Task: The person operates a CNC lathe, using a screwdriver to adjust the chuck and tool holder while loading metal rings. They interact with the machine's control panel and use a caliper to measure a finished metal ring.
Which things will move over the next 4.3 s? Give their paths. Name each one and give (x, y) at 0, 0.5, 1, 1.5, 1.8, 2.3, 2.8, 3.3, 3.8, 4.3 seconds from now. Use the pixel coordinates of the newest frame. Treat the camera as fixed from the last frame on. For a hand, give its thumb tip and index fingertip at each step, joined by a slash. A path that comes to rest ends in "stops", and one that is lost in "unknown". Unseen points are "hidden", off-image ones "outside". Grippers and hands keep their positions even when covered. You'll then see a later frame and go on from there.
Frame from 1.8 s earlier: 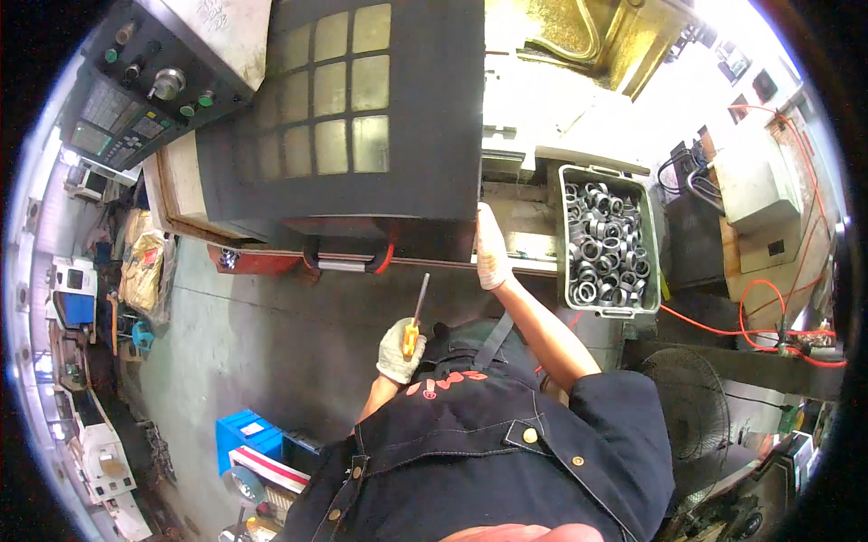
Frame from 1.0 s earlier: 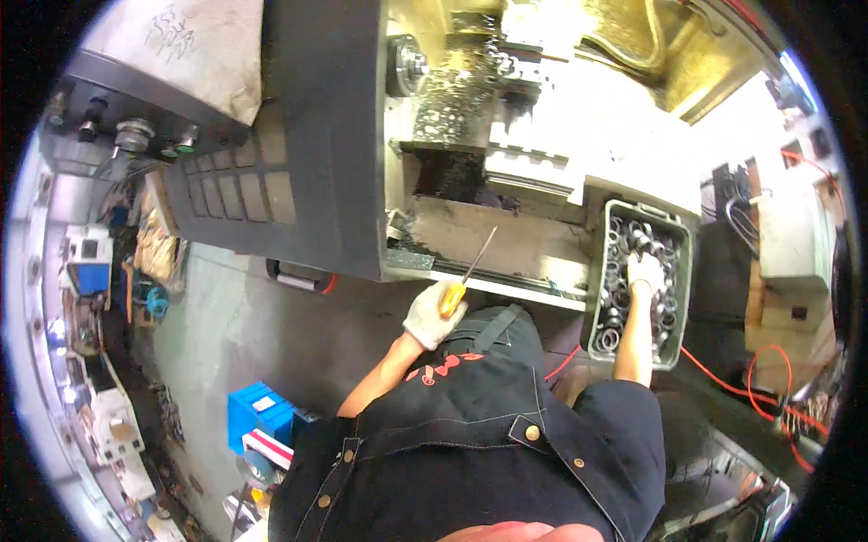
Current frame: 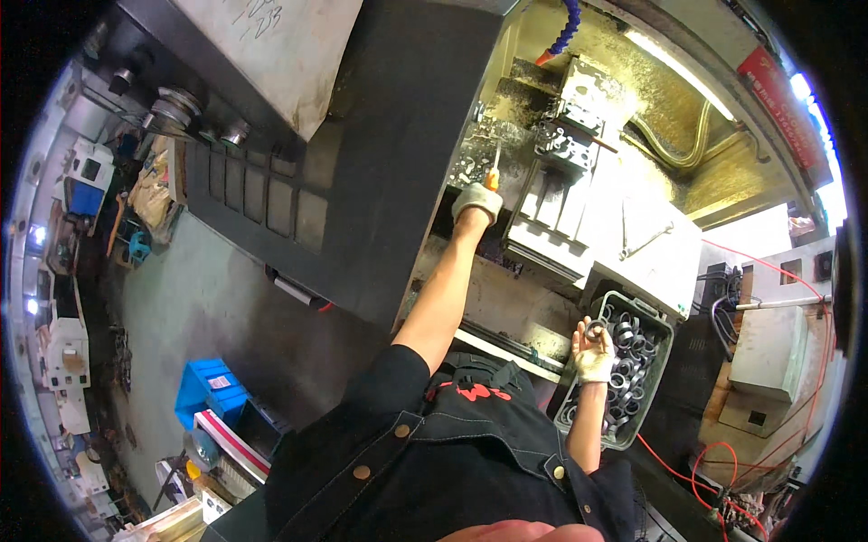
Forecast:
orange air blow gun: (491, 179) (514, 149) (495, 140) (518, 242) (495, 269) (492, 249) (478, 247) (458, 270) (454, 294) (453, 312)
metal ring: (594, 329) (578, 326) (574, 320) (553, 91) (541, 90) (539, 111) (537, 144) (516, 129) (451, 196) (474, 324)
left hand: (495, 197)/(486, 200) (514, 167)/(503, 165) (493, 152)/(482, 154) (518, 249)/(508, 245) (498, 282)/(487, 274) (487, 264)/(476, 260) (476, 258)/(468, 258) (459, 283)/(448, 276) (463, 298)/(454, 284) (461, 319)/(453, 303)
right hand: (605, 330)/(599, 328) (589, 329)/(582, 329) (577, 321)/(573, 313) (547, 117)/(553, 98) (532, 105)/(534, 95) (532, 124)/(533, 125) (536, 146)/(526, 156) (493, 139)/(510, 133) (456, 217)/(457, 199) (478, 337)/(477, 325)

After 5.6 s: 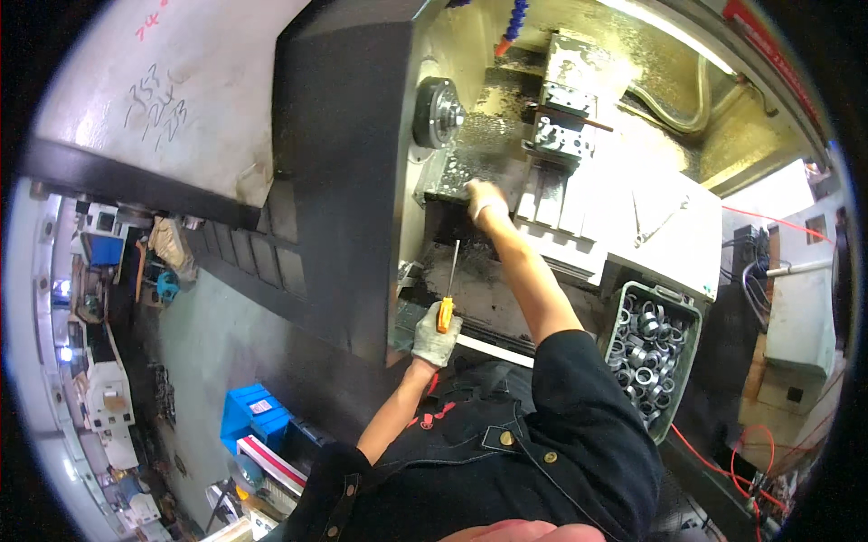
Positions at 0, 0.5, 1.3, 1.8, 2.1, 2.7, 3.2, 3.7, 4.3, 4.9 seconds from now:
orange air blow gun: (445, 313) (442, 308) (478, 277) (473, 244) (459, 240) (440, 246) (432, 269) (447, 325) (460, 358) (457, 303)
metal ring: hidden (469, 334) (546, 332) (557, 357) (548, 367) (503, 328) (488, 279) (469, 268) (493, 223) (503, 213)
left hand: (456, 319)/(449, 308) (460, 316)/(458, 301) (495, 287)/(497, 285) (475, 257)/(471, 247) (465, 259)/(458, 259) (452, 271)/(449, 268) (446, 282)/(438, 265) (458, 336)/(452, 321) (460, 370)/(452, 372) (462, 314)/(452, 312)
right hand: (476, 194)/(473, 193) (477, 344)/(473, 338) (536, 346)/(543, 334) (553, 365)/(549, 353) (537, 370)/(532, 366) (495, 340)/(485, 328) (474, 282)/(468, 289) (466, 279)/(471, 271) (486, 244)/(485, 241) (491, 219)/(485, 225)

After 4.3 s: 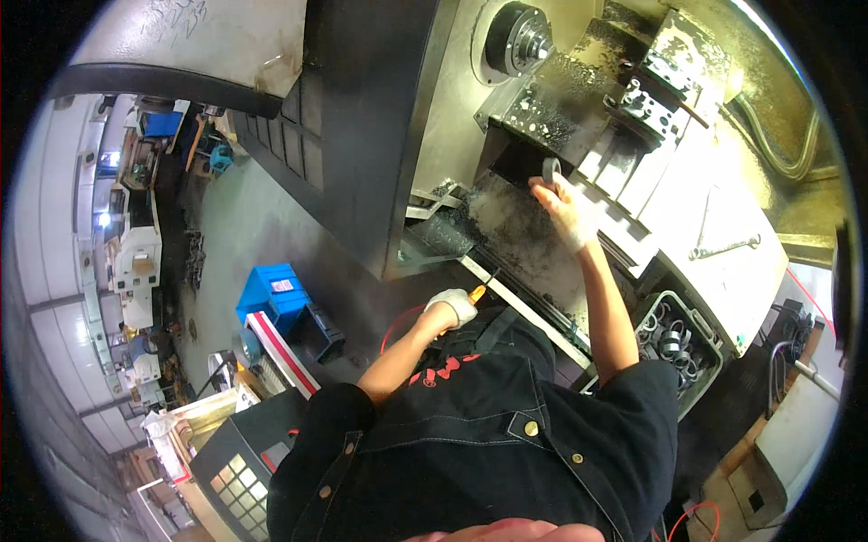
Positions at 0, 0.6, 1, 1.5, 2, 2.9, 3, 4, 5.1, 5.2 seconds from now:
orange air blow gun: (476, 294) (491, 239) (499, 155) (504, 131) (510, 136) (505, 128) (506, 126) (518, 132) (493, 204) (493, 204)
metal ring: (551, 171) (564, 165) (565, 48) (571, 48) (571, 49) (566, 74) (563, 76) (557, 71) (543, 50) (543, 49)
metal ring: (541, 49) (541, 49) (538, 50) (538, 51) (551, 59) (547, 79) (545, 81) hidden hidden hidden
left hand: (472, 306)/(464, 306) (492, 251)/(484, 246) (501, 175)/(485, 172) (508, 154)/(500, 151) (509, 154)/(502, 148) (524, 147)/(520, 140) (527, 145)/(523, 137) (522, 151)/(519, 141) (495, 218)/(492, 200) (495, 218)/(492, 200)
right hand: (536, 189)/(537, 186) (549, 166)/(542, 170) (536, 39)/(553, 46) (542, 48)/(556, 50) (564, 50)/(558, 52) (551, 81)/(543, 72) (549, 85)/(541, 75) (553, 69)/(553, 68) (539, 58)/(548, 56) (540, 58)/(549, 57)

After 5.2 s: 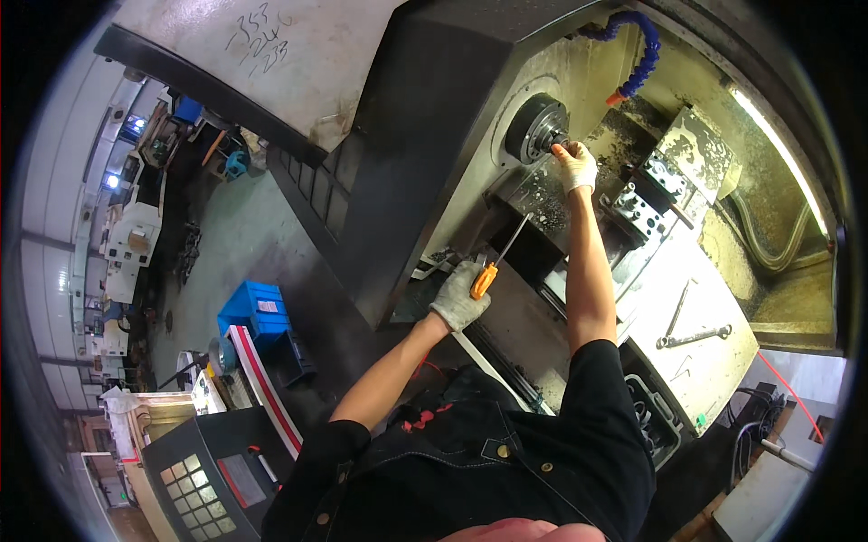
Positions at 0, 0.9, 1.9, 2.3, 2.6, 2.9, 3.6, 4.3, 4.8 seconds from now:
orange air blow gun: (484, 279) (479, 285) (445, 320) (386, 314) (465, 324) (320, 327) (294, 182) (282, 196) (309, 178)
metal ring: hidden hidden hidden (590, 143) (586, 136) hidden hidden (586, 138) (524, 202)
left hand: (483, 292)/(484, 276) (481, 297)/(480, 280) (461, 335)/(461, 312) (402, 334)/(402, 313) (463, 339)/(461, 312) (344, 332)/(348, 310) (300, 201)/(289, 163) (290, 187)/(287, 161) (320, 199)/(313, 173)
right hand: (553, 148)/(562, 147) (549, 148)/(565, 132) (550, 172)/(544, 172) (557, 136)/(570, 141) (552, 143)/(569, 139) (568, 136)/(570, 143) (571, 134)/(575, 139) (560, 142)/(570, 146) (601, 150)/(593, 150)

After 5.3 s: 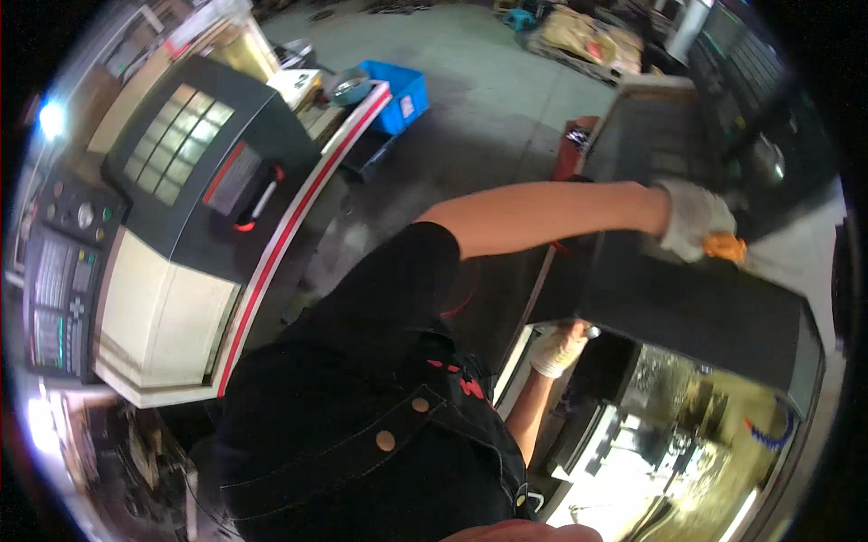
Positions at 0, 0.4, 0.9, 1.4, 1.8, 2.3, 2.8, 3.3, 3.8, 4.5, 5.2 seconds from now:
orange air blow gun: (724, 247) (566, 201) (363, 177) (297, 209) (273, 231) (271, 244) (251, 297) (252, 320) (272, 261) (270, 202) (223, 198)
dark gray sliding lathe door: (665, 264) (660, 289) (647, 342) hidden hidden hidden hidden hidden hidden hidden hidden
glossy gray sliding lathe door: (203, 163) (203, 163) (203, 163) (203, 163) (203, 163) (201, 159) (181, 196) (178, 259) (159, 216) stops
metal ring: (591, 331) hidden hidden hidden (364, 106) (288, 128) (267, 167) (250, 205) (246, 220) (241, 237) (185, 183)
left hand: (700, 252)/(717, 240) (553, 213)/(568, 196) (366, 185)/(366, 168) (302, 206)/(295, 197) (281, 227)/(264, 222) (274, 236)/(262, 238) (243, 293)/(241, 294) (256, 312)/(240, 319) (273, 255)/(261, 255) (275, 197)/(267, 196) (228, 195)/(225, 203)
right hand: (580, 321)/(581, 311) (557, 366)/(568, 363) (492, 366)/(486, 370) (483, 204)/(481, 213) (366, 93)/(361, 104) (288, 128)/(284, 132) (250, 160)/(243, 170) (240, 199)/(247, 210) (213, 200)/(217, 203) (246, 240)/(244, 237) (179, 196)/(183, 194)

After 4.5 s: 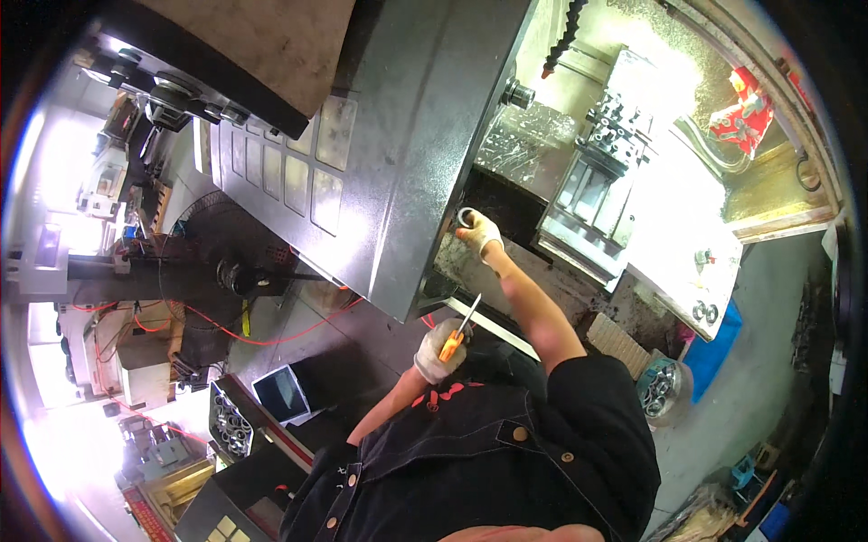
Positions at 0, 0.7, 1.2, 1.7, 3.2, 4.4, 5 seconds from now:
orange air blow gun: (452, 344) (497, 217) (510, 193) (503, 191) (487, 287) (261, 191) (309, 163)
metal ring: (467, 218) (553, 95) (536, 130) (534, 123) hidden (522, 103) hidden
metal ring: (526, 98) (523, 98) (528, 126) (529, 128) hidden hidden (476, 266)
left hand: (462, 349)/(465, 334) (498, 232)/(491, 218) (511, 209)/(506, 199) (509, 208)/(502, 200) (496, 298)/(498, 275) (262, 189)/(266, 164) (315, 175)/(304, 151)
right hand: (460, 230)/(467, 221) (524, 90)/(535, 90) (545, 107)/(536, 113) (538, 108)/(534, 113) (509, 99)/(521, 98) (525, 95)/(534, 97) (466, 237)/(458, 221)

